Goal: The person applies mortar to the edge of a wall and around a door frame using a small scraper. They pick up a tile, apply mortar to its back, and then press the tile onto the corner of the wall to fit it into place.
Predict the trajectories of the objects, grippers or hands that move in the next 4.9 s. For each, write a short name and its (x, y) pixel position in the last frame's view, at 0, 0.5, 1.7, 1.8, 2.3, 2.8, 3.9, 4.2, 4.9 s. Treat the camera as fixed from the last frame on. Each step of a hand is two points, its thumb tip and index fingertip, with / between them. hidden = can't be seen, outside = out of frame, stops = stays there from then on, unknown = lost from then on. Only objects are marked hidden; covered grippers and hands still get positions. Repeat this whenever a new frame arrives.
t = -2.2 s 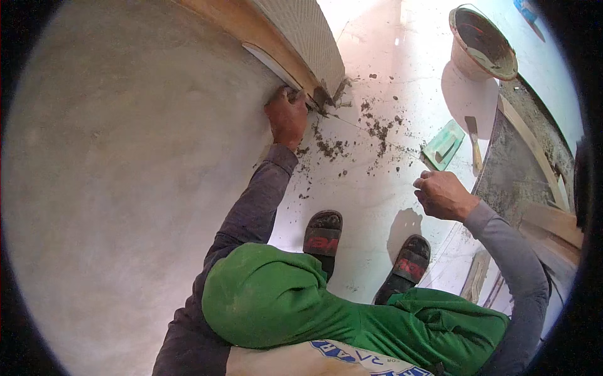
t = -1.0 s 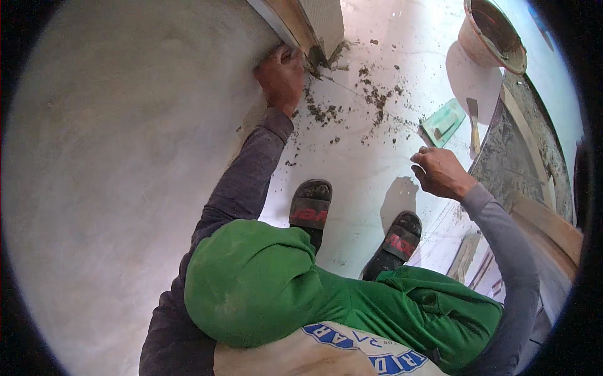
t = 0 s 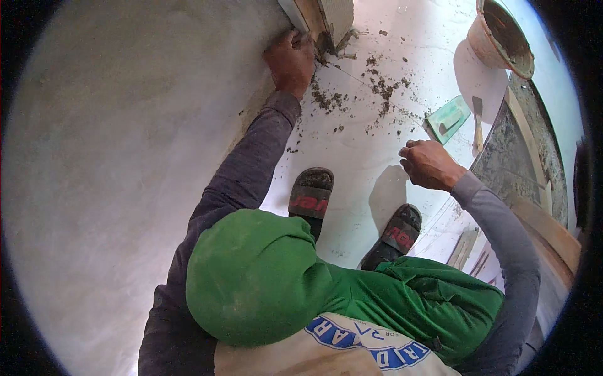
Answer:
narrow white tile strip: (296, 19) (303, 7) (282, 8) (277, 10) (262, 20) (259, 23) outside outside (288, 8)
left hand: (311, 41)/(298, 34) (318, 41)/(305, 34) (313, 39)/(300, 39) (309, 39)/(293, 38) (313, 39)/(298, 38) (312, 39)/(297, 39) (317, 46)/(304, 37) (320, 45)/(309, 34) (351, 88)/(350, 85)
right hand: (409, 165)/(411, 162) (410, 165)/(414, 163) (354, 111)/(349, 98) (336, 98)/(333, 83) (302, 90)/(313, 66) (304, 89)/(314, 66) (278, 4)/outside outside outside

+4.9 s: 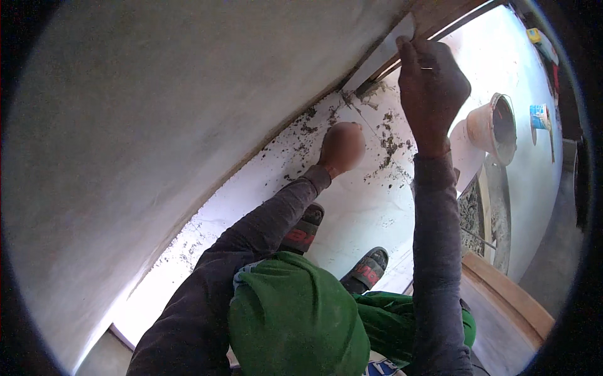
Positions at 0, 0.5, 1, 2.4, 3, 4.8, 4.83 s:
small scraper with wooden handle: hidden hidden hidden (435, 168) (330, 109) (482, 136) (494, 139)
narrow white tile strip: (380, 55) (392, 47) (385, 41) (358, 49) (345, 52) (321, 47) (325, 48)
left hand: (361, 135)/(358, 130) (379, 80)/(370, 59) (382, 69)/(369, 45) (359, 51)/(350, 45) (353, 66)/(337, 59) (333, 57)/(313, 55) (337, 59)/(317, 57)
right hand: (400, 43)/(413, 52) (409, 40)/(420, 43) (424, 43)/(426, 41) (424, 186)/(428, 170) (315, 125)/(329, 114) (476, 161)/(475, 147) (492, 162)/(490, 149)

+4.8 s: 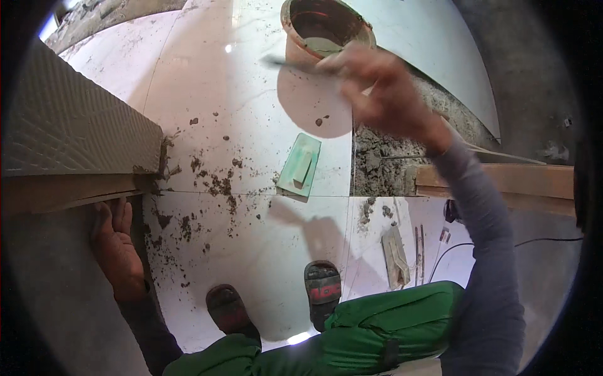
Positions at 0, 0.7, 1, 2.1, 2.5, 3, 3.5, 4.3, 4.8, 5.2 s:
small scraper with wooden handle: (309, 68) (357, 65) (333, 60) (160, 198) (170, 206) (282, 104) (374, 79) (363, 33) stops
narrow white tile strip: (94, 199) (99, 196) (100, 191) (88, 179) (88, 176) (98, 184) (94, 190) (97, 193) (103, 196) (103, 197)
left hand: (100, 207)/(104, 200) (108, 201)/(112, 193) (111, 200)/(117, 192) (104, 202)/(115, 186) (103, 204)/(114, 186) (106, 207)/(125, 192) (103, 207)/(119, 192) (101, 210)/(118, 194) (104, 212)/(117, 197) (106, 212)/(120, 198)
right hand: (337, 95)/(320, 83) (367, 60)/(365, 73) (341, 58)/(333, 59) (153, 208)/(159, 203) (161, 222)/(168, 216) (272, 121)/(278, 115) (382, 86)/(376, 83) (360, 24)/(360, 18) (332, 16)/(333, 13) (360, 23)/(358, 23)

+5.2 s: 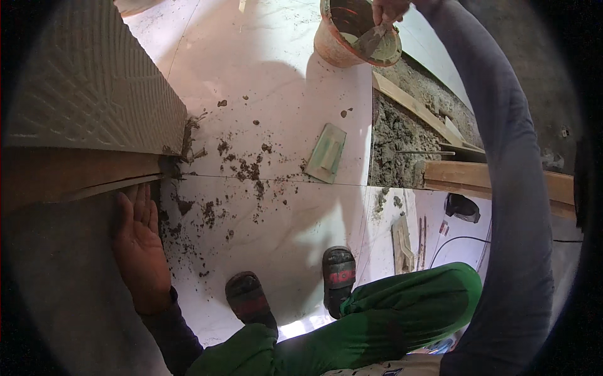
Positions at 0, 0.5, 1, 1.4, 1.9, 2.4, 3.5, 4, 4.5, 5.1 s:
small scraper with wooden handle: (379, 32) (250, 175) (186, 185) (177, 186) (175, 181) (182, 188) (170, 186) (173, 194) (167, 194) (172, 196)
narrow white tile strip: (111, 186) (96, 164) (100, 162) (112, 161) (117, 160) (111, 155) (106, 155) (115, 159) stops
left hand: (117, 203)/(129, 186) (113, 188)/(122, 171) (111, 192)/(126, 168) (111, 193)/(131, 167) (112, 192)/(135, 167) (110, 193)/(135, 167) stops
right hand: (381, 20)/(377, 19) (271, 176)/(258, 169) (185, 200)/(188, 188) (173, 202)/(176, 192) (173, 202)/(173, 186) (178, 207)/(182, 192) (172, 204)/(171, 187) (176, 199)/(172, 193) (172, 197)/(168, 190) (177, 206)/(171, 196)

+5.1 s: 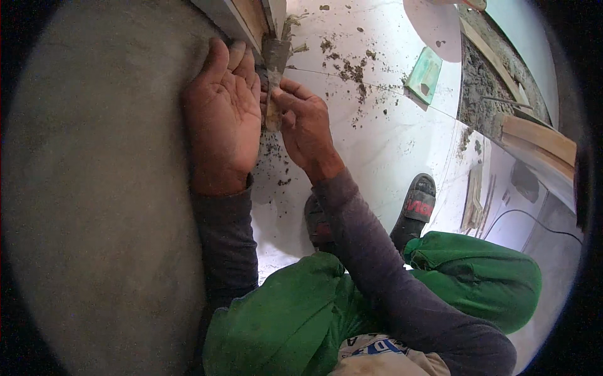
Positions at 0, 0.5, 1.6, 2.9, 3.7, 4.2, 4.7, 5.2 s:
small scraper with wooden handle: (274, 80) (280, 82) (288, 78) (273, 83) (276, 91) (272, 76) (268, 77) (273, 77)
narrow white tile strip: (227, 20) (223, 15) (226, 21) (208, 9) (209, 7) (209, 10) (208, 9) (213, 13)
left hand: (211, 46)/(241, 39) (213, 45)/(240, 44) (215, 41)/(231, 62) (202, 48)/(244, 40) stops
right hand: (281, 89)/(272, 82) (277, 93)/(280, 95) (280, 90)/(287, 91) (266, 99)/(273, 102) (274, 106)/(278, 107) (267, 91)/(274, 92) (265, 92)/(270, 89) (269, 90)/(275, 92)

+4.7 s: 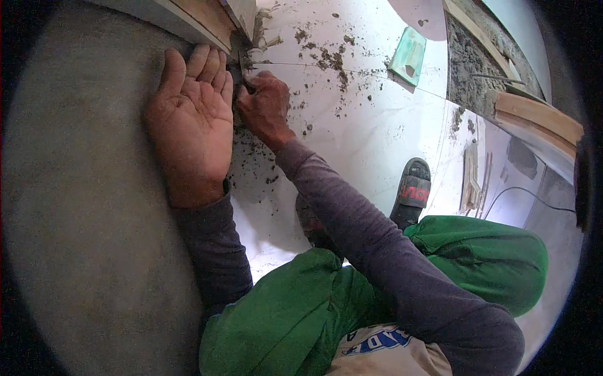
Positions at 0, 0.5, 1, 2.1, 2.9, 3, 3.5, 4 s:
small scraper with wooden handle: (243, 75) (248, 74) (248, 96) (247, 74) outside hidden outside outside
narrow white tile strip: (167, 18) (172, 21) (161, 20) (171, 19) (174, 42) (170, 49) (173, 73) (166, 75)
left hand: (165, 58)/(211, 42) (163, 59)/(209, 42) (159, 60)/(207, 44) (164, 59)/(205, 44) (162, 75)/(205, 58) (161, 79)/(202, 61) (153, 99)/(197, 68) (154, 95)/(195, 67)
right hand: (242, 91)/(246, 87) (245, 88)/(252, 89) (248, 112)/(252, 108) (245, 89)/(246, 80) outside outside outside outside

